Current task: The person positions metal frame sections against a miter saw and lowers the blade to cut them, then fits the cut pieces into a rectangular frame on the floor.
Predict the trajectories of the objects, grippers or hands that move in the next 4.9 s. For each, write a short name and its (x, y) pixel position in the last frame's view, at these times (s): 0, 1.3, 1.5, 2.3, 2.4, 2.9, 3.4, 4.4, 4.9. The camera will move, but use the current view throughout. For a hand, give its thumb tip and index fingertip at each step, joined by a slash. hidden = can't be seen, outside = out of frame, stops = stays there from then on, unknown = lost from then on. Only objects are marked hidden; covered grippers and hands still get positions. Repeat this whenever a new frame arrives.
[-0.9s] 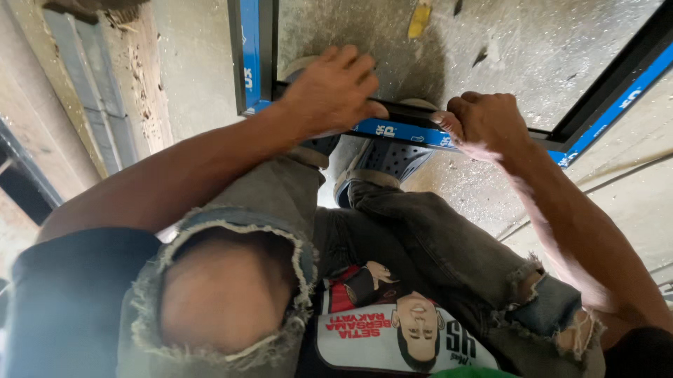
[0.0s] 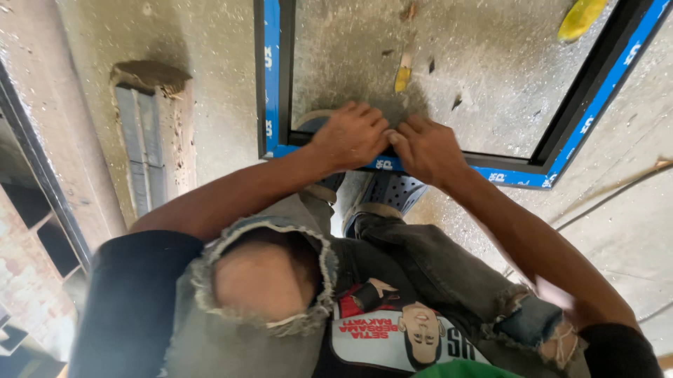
black rectangular metal frame with blue tape: (410, 162) (386, 141) (381, 145) (401, 146) (398, 147) (394, 148) (395, 148) (381, 150) (384, 150)
left hand: (401, 139)/(388, 135) (364, 100)/(351, 109) (368, 118)/(348, 117) (429, 155)/(414, 128) (423, 156)/(410, 128) (424, 155)/(405, 128) (381, 166)/(370, 122) (272, 49)/(258, 26) (276, 50)/(257, 18)
right hand: (392, 142)/(406, 147) (371, 107)/(390, 131) (391, 124)/(404, 134) (433, 154)/(449, 132) (421, 161)/(436, 137) (412, 166)/(426, 139) (414, 161)/(430, 148) (287, 159)/(305, 124) (267, 146)/(292, 124)

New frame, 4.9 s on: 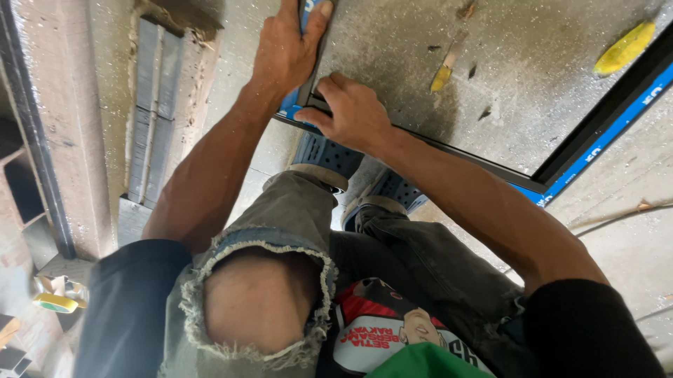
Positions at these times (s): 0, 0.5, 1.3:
right hand: (295, 119)/(323, 101) (322, 99)/(338, 103) (321, 139)/(341, 114)

